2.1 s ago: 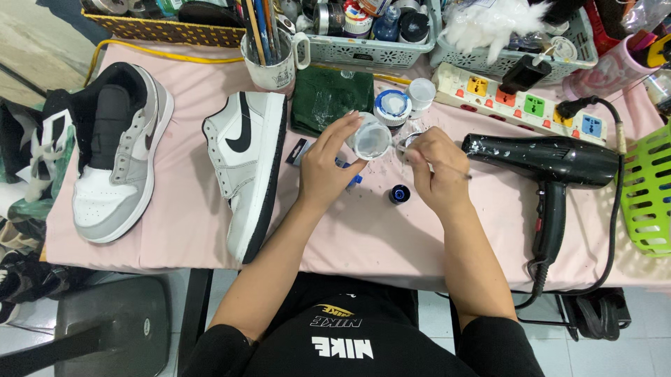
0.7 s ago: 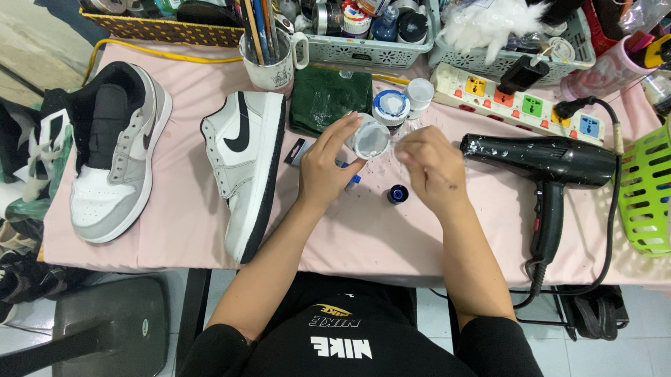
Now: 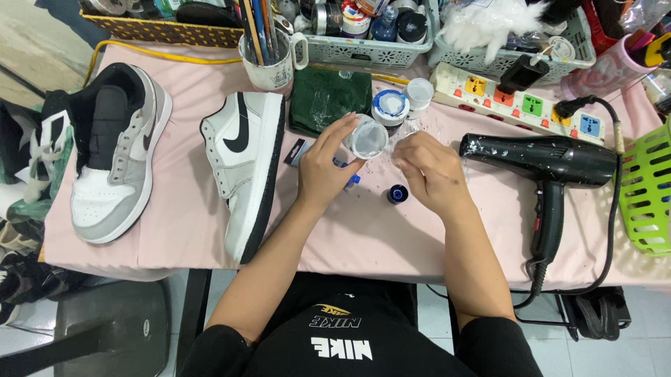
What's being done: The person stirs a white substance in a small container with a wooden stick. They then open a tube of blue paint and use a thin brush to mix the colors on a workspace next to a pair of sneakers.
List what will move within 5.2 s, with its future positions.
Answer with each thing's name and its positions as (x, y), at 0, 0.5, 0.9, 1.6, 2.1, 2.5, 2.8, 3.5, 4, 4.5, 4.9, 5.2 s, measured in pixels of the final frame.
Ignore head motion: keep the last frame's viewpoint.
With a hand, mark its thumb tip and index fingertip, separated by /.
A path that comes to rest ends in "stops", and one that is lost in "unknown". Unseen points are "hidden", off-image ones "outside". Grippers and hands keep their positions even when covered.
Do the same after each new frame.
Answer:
thin wooden paintbrush: (425, 168) (427, 164) (427, 159) (430, 160) (429, 156) (422, 169) (431, 162) (421, 169) (423, 158) (424, 156) (422, 159) (418, 154)
right hand: (395, 156)/(407, 157) (397, 156)/(408, 158) (398, 153)/(408, 154) (401, 152)/(410, 152) (401, 150)/(409, 152) (396, 153)/(407, 153) (399, 150)/(407, 154) (394, 155)/(404, 158) (400, 147)/(409, 153) (400, 143)/(410, 151) (399, 148)/(404, 152) (396, 148)/(406, 152)

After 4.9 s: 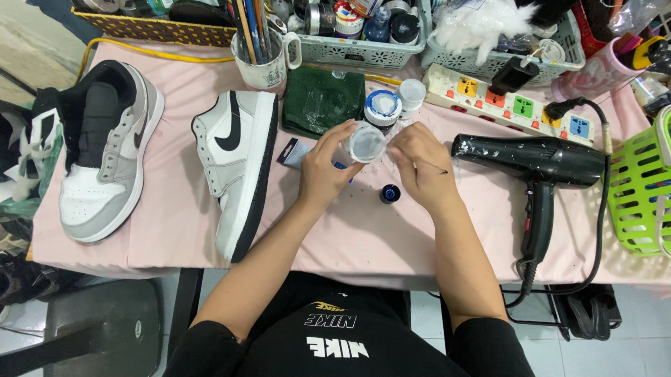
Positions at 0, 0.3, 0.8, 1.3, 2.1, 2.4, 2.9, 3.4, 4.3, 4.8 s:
thin wooden paintbrush: (415, 158) (412, 154) (410, 156) (417, 156) (412, 169) (414, 165) (416, 162) (416, 179) (424, 157) (422, 158)
left hand: (365, 163)/(354, 129) (365, 161)/(353, 129) (364, 160)/(352, 129) (362, 160)/(353, 129) (360, 159)/(352, 127) (360, 159)/(352, 128) (361, 159)/(350, 129) (357, 153)/(351, 128) (363, 162)/(357, 121) (363, 162)/(355, 121)

